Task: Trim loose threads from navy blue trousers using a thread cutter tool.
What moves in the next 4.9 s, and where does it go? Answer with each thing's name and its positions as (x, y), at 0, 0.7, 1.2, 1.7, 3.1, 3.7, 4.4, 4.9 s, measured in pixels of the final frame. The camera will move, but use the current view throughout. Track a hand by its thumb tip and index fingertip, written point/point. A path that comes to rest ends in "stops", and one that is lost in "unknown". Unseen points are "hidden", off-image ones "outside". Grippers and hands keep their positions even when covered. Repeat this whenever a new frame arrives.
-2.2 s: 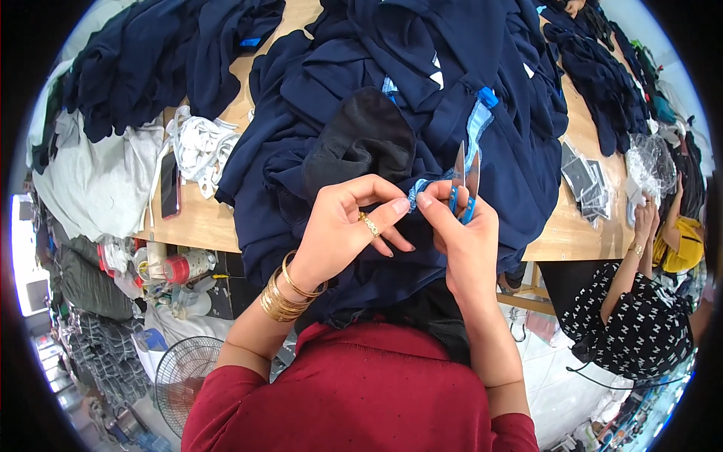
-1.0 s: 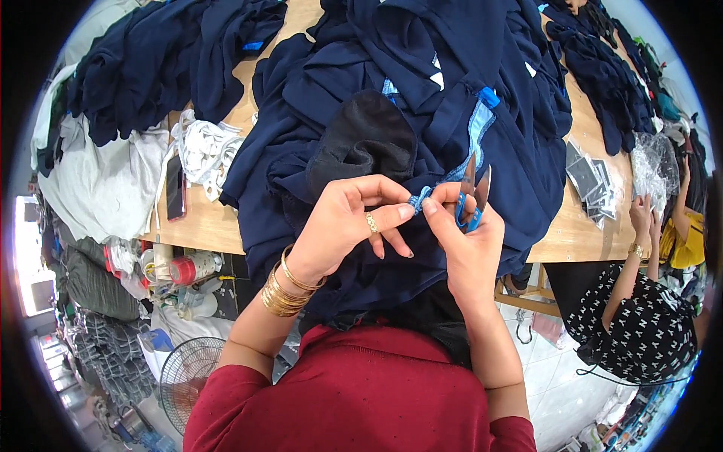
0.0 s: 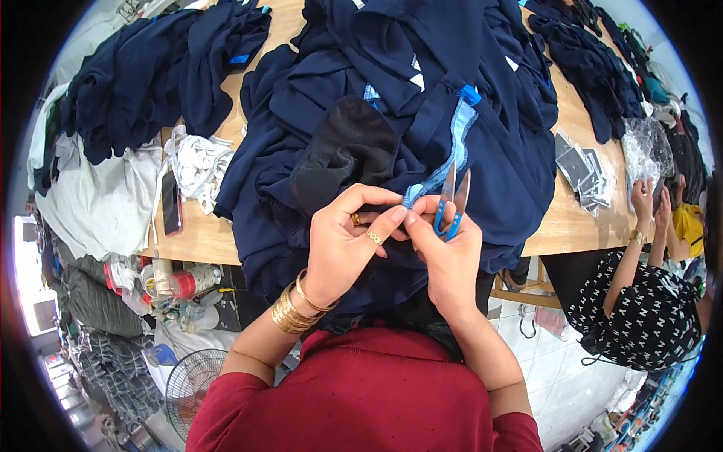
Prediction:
navy blue trousers: (390, 232) (391, 232) (393, 234) (401, 230) (418, 218) (420, 210) (391, 82) (388, 181)
blue-handled thread snips: (452, 203) (451, 203) (455, 197) (517, 167) (567, 145) (593, 165) hidden (579, 210)
left hand: (396, 210)/(398, 204) (389, 204)/(389, 204) (392, 211)/(394, 209) (373, 216)/(364, 216) (367, 202)/(373, 201) (347, 188)/(338, 163) unknown
right hand: (409, 213)/(413, 212) (410, 212)/(409, 209) (411, 208)/(415, 211) (482, 167)/(476, 172) (551, 144)/(552, 149) (575, 163)/(576, 163) unknown

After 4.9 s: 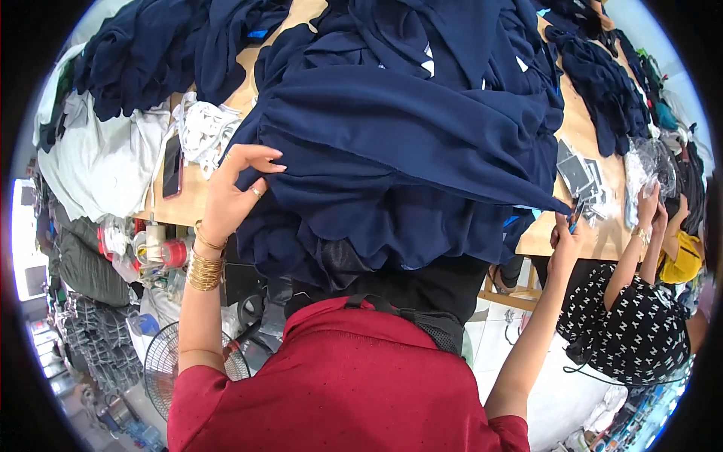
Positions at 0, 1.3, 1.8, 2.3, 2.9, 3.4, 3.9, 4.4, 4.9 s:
navy blue trousers: (390, 169) (388, 157) (389, 160) (389, 162) (383, 174) (406, 172) (414, 170) (390, 170) (410, 165)
blue-handled thread snips: (576, 216) (394, 187) (388, 180) (386, 179) (440, 210) (550, 232) (547, 217) (549, 226) (551, 235)
left hand: (263, 185)/(272, 173) (355, 154)/(351, 154) (358, 154)/(355, 162) (359, 154)/(357, 163) (350, 163)/(341, 158) (328, 155)/(320, 153) (264, 122)/(250, 96) (277, 131)/(278, 123) (290, 158)/(295, 113)
right hand: (559, 212)/(558, 206) (385, 197)/(399, 179) (389, 189)/(406, 174) (388, 188)/(405, 173) (427, 219)/(445, 204) (544, 235)/(557, 231) (540, 221)/(555, 217) (552, 194)/(554, 182) (583, 162)/(583, 151)

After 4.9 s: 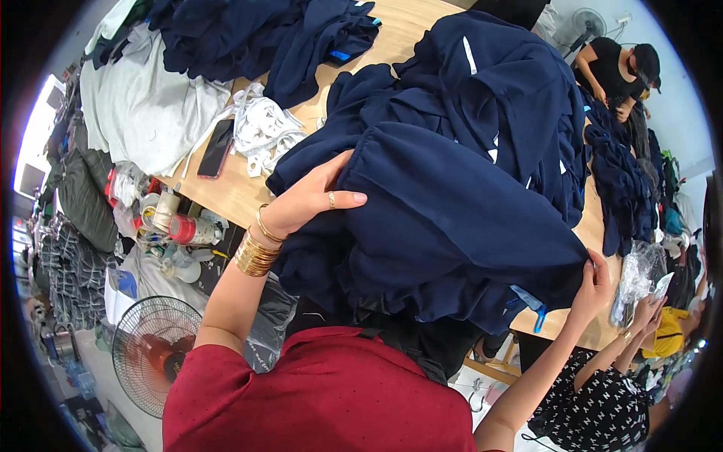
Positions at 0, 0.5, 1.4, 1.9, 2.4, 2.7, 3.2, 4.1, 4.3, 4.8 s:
navy blue trousers: (441, 226) (453, 226) (485, 338) (495, 234) (520, 181) (499, 201) (506, 147) (565, 167) (500, 133) (489, 141)
left hand: (367, 196)/(374, 154) (460, 293)/(495, 243) outside (548, 151)/(558, 169) (448, 256)/(461, 211) (363, 117)/(379, 94) (575, 89)/(577, 75) unknown
right hand: (589, 260)/(591, 250) (490, 259)/(496, 237) (526, 320)/(532, 308) (579, 304)/(588, 289) (613, 275)/(621, 255) (617, 299)/(619, 273) (432, 233)/(455, 186) (434, 148)/(434, 122) (592, 153)/(584, 121) (570, 133)/(573, 119)

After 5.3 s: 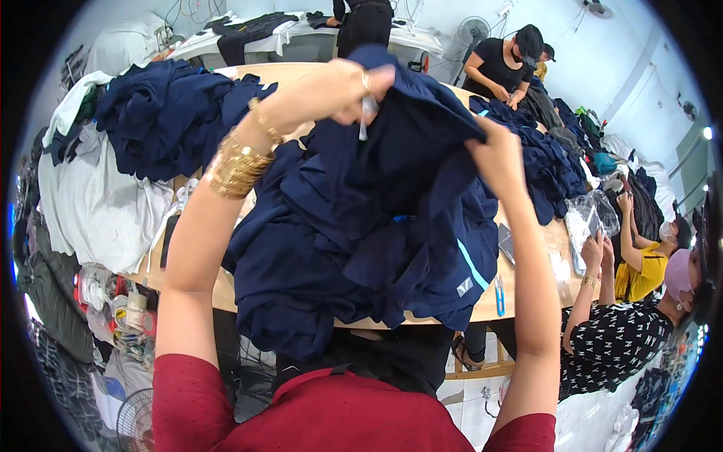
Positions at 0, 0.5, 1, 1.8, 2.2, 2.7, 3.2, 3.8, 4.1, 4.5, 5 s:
navy blue trousers: (395, 164) (431, 176) (417, 168) (375, 224) (379, 253) (370, 259) (383, 251) stops
blue-handled thread snips: (499, 295) (499, 295) (499, 295) (499, 295) (499, 295) (499, 284) (478, 258) (411, 258) (409, 256) (407, 257) (418, 256)
left hand: (392, 81)/(377, 102) (361, 55)/(383, 48) (236, 23)/(256, 16) (268, 105)/(280, 98) (321, 184)/(326, 164) (354, 232)/(343, 212) (371, 225)/(372, 226) (385, 245)/(384, 243) (387, 245)/(386, 244) (384, 245)/(384, 246) (381, 254)/(377, 247)
right hand: (472, 140)/(469, 121) (551, 138)/(540, 118) (606, 140)/(595, 116) (524, 140)/(514, 122) (496, 261)/(502, 249) (497, 292)/(504, 285) (494, 261)/(485, 262) (397, 267)/(411, 259) (395, 266)/(410, 258) (394, 266)/(408, 259) (402, 266)/(417, 259)

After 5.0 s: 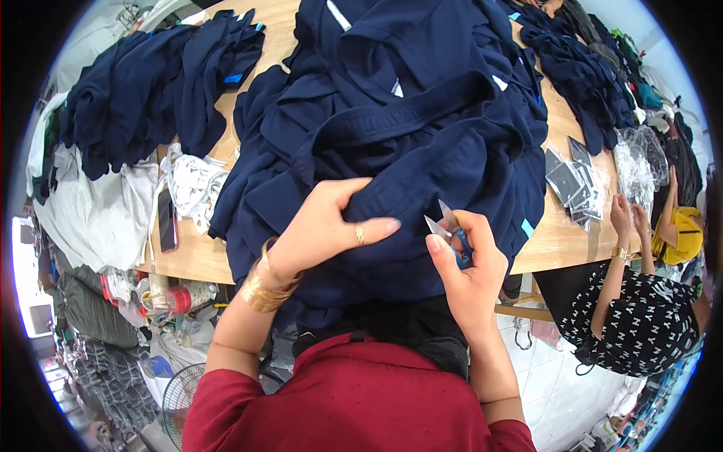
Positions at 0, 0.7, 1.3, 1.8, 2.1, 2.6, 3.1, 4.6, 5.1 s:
navy blue trousers: (401, 209) (387, 208) (377, 119) (371, 147) (381, 141) (381, 141) (392, 144) (404, 170) (383, 178)
blue-handled thread snips: (450, 233) (514, 121) hidden (505, 222) (506, 238) (524, 272) (466, 226) (459, 238) (514, 235)
left hand: (397, 224)/(392, 207) (314, 165)/(303, 131) (95, 75)/(100, 27) (266, 218)/(246, 180) (313, 236)/(307, 201) (398, 195)/(401, 182) (405, 224)/(408, 203) (416, 217)/(423, 217) (434, 246)/(433, 232)
right hand: (427, 237)/(449, 226) (486, 115)/(506, 97) unknown

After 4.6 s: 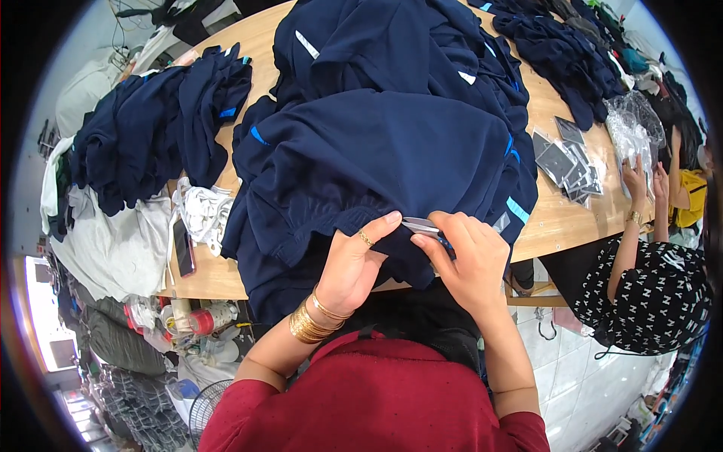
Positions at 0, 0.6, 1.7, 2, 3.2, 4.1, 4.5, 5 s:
navy blue trousers: (378, 175) (355, 185) (158, 100) (145, 138) (134, 135) (143, 130) stops
blue-handled thread snips: (426, 228) (485, 217) (511, 226) (558, 199) (516, 223) (521, 245) (520, 255) (529, 263)
left hand: (391, 216)/(398, 215) (405, 238)/(407, 227) (119, 53)/(127, 52) unknown
right hand: (418, 235)/(436, 222) (475, 224)/(485, 210) (495, 226)/(504, 215) (541, 195)/(542, 184) (500, 219)/(509, 209) (505, 240)/(514, 235) (502, 249)/(514, 238) (514, 247)/(516, 245)

